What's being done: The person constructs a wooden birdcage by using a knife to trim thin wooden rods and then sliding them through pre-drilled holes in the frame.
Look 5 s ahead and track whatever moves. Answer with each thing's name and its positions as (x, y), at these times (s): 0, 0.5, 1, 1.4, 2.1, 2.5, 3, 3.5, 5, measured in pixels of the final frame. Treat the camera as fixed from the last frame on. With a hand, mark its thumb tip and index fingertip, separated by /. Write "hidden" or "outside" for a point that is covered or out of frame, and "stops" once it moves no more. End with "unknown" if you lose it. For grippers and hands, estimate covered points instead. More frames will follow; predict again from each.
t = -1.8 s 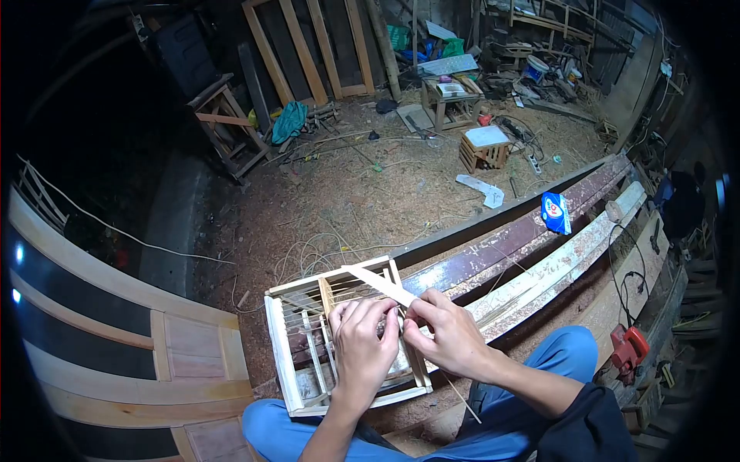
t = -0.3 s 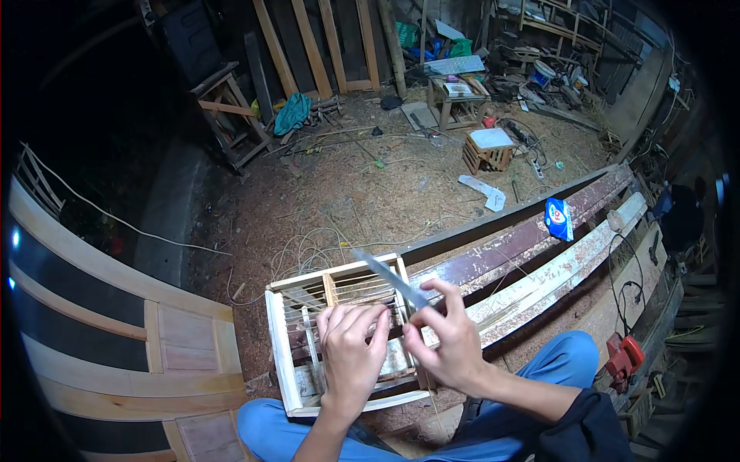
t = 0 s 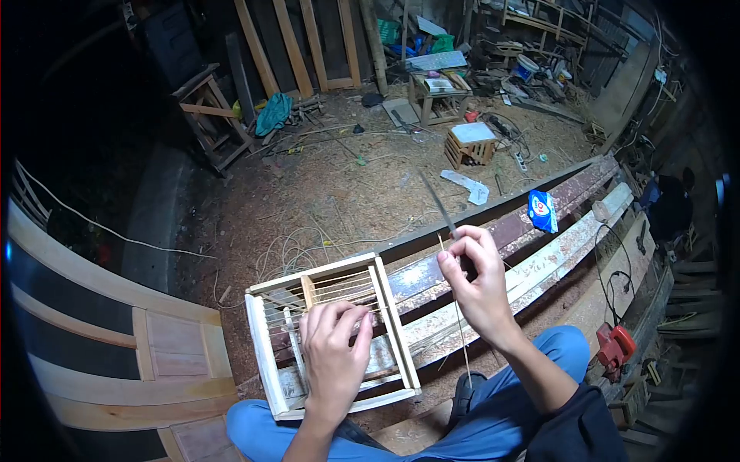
wooden birdcage frame: (331, 337) (337, 334) (346, 328) (348, 328) (327, 337) (325, 343) (317, 351) (321, 348) (294, 396)
black-handled knife: (447, 221) (457, 265) (437, 292) (426, 300) hidden hidden hidden hidden hidden
short thin wooden rod: (458, 314) (448, 309) (443, 306) (441, 304) hidden hidden hidden hidden hidden
left hand: (368, 316)/(364, 310) (385, 326)/(375, 304) (421, 327)/(407, 293) (413, 328)/(405, 295) (361, 322)/(369, 307) (355, 332)/(367, 312) (344, 324)/(338, 316) (350, 319)/(340, 313) (227, 346)/(214, 311)
right hand: (439, 254)/(448, 258) (442, 282)/(451, 285) (438, 312)/(438, 294) (429, 323)/(430, 304) (410, 285)/(410, 257) (387, 329)/(387, 285) (372, 322)/(367, 282) (376, 317)/(368, 283) (305, 332)/(268, 312)

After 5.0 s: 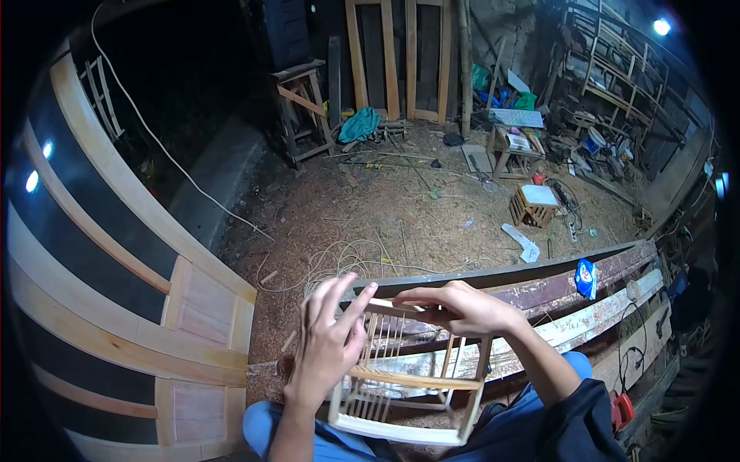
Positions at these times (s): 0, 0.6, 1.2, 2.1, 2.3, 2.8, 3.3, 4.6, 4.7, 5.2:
wooden birdcage frame: (410, 370) (413, 334) (440, 333) (438, 331) stops
left hand: (360, 314)/(370, 278) (362, 319)/(357, 308) (390, 313)/(382, 309) (389, 311)/(383, 308) (388, 307)/(382, 305) (388, 301)/(384, 293) stops
right hand: (431, 317)/(401, 295) (410, 315)/(412, 292) (414, 319)/(413, 308) (417, 311)/(421, 306) (416, 308)/(420, 303) (411, 299)/(415, 295) (412, 304)/(415, 301) (407, 308)/(405, 301) (407, 308)/(406, 302) (405, 308)/(410, 306)

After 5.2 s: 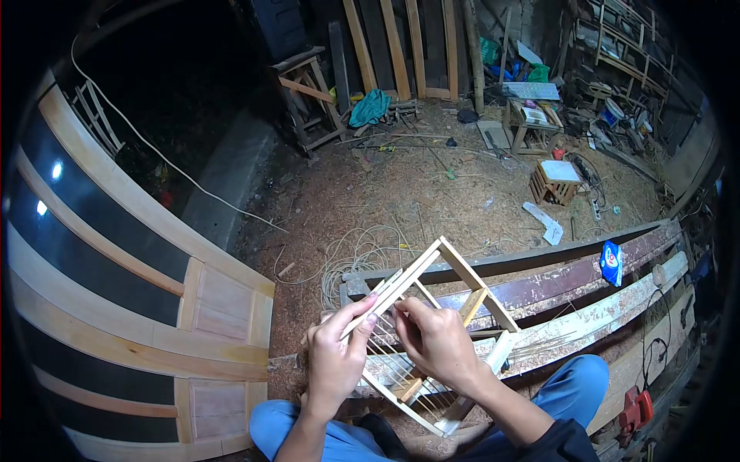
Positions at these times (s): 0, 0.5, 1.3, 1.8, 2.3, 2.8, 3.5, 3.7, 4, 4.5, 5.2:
right hand: (397, 315)/(402, 312) (399, 307)/(404, 302) (394, 314)/(402, 313) (395, 315)/(404, 315) (396, 313)/(400, 312) (398, 317)/(395, 315) (398, 322)/(396, 318) (406, 328)/(403, 324) (406, 329)/(407, 329) (404, 326)/(405, 327) (414, 335)/(413, 317)

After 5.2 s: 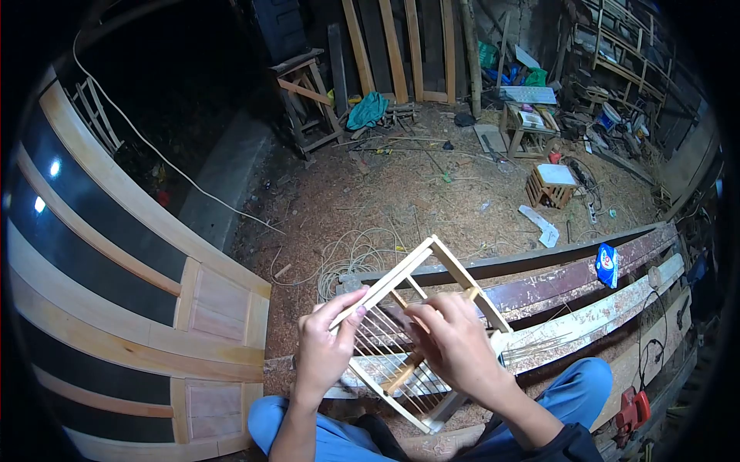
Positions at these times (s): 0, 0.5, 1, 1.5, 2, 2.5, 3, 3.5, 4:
wooden birdcage frame: (421, 335) (392, 312) (397, 323) (404, 330) (408, 333) (409, 335) (410, 334) (406, 331) (399, 329)
left hand: (360, 306)/(361, 289) (307, 306)/(310, 294) (343, 339)/(341, 324) (364, 342)/(362, 340) (364, 346)/(362, 345) (348, 340)/(355, 333) (367, 346)/(363, 346) (368, 349)/(367, 339) (435, 342)/(438, 310)
right hand: (410, 333)/(410, 315) (450, 326)/(467, 286) (460, 325)/(454, 288) (460, 325)/(455, 303) (427, 350)/(421, 342) (433, 349)/(422, 334) (443, 352)/(426, 339) (437, 347)/(425, 333) (469, 336)/(471, 322)

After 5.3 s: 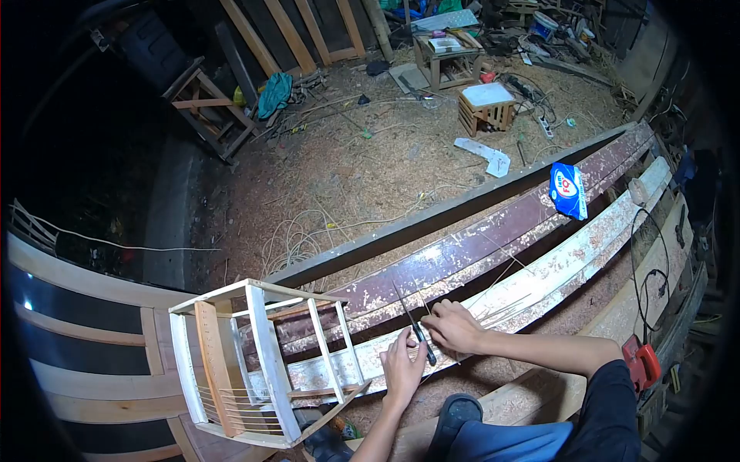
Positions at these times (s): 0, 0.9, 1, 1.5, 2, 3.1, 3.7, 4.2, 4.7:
left hand: (423, 341)/(408, 327) (410, 351)/(406, 337) (407, 352)/(403, 338) (405, 352)/(401, 339) (439, 350)/(433, 337) (425, 353)/(417, 338) (445, 337)/(440, 321) stops
right hand: (432, 330)/(425, 318) (435, 336)/(432, 324) (429, 343)/(428, 327) (421, 352)/(414, 318) (466, 337)/(462, 328) (471, 328)/(466, 323) (465, 319)/(464, 313) (477, 315)/(474, 310) (497, 313)/(494, 307)

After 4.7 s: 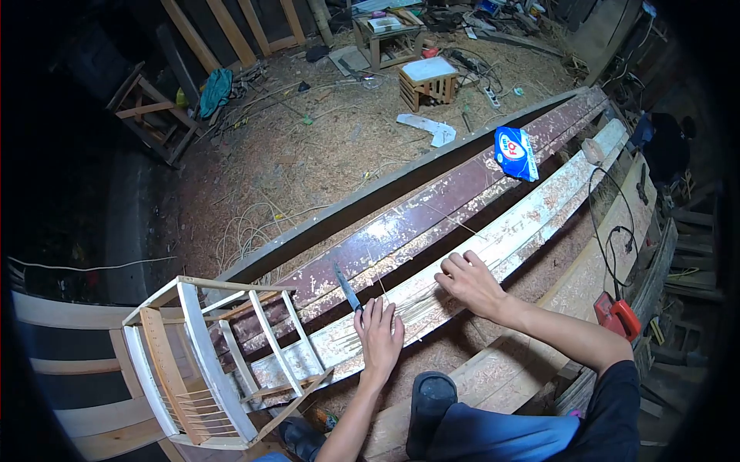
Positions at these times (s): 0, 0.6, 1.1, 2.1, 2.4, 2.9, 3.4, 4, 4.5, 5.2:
long thin wooden rod: (453, 283) (468, 259) (368, 291) (398, 275) (375, 318) (352, 353) (356, 348) (356, 349) (364, 342) (368, 339)
left hand: (398, 316)/(391, 303) (391, 318)/(386, 304) (376, 324)/(374, 302) (311, 374)/(318, 363) (288, 388)/(301, 371) (292, 392)/(287, 383) (274, 389)/(279, 380) (277, 369)/(280, 361) (327, 357)/(327, 347) (342, 351)/(340, 340)
right hand: (449, 284)/(445, 278) (473, 279)/(464, 256) (386, 324)/(384, 312) (364, 308)/(367, 294) (363, 333)/(354, 322) (359, 366)/(331, 356) (377, 348)/(350, 342) (397, 342)/(367, 333) (403, 341)/(376, 334) (398, 345)/(374, 333)

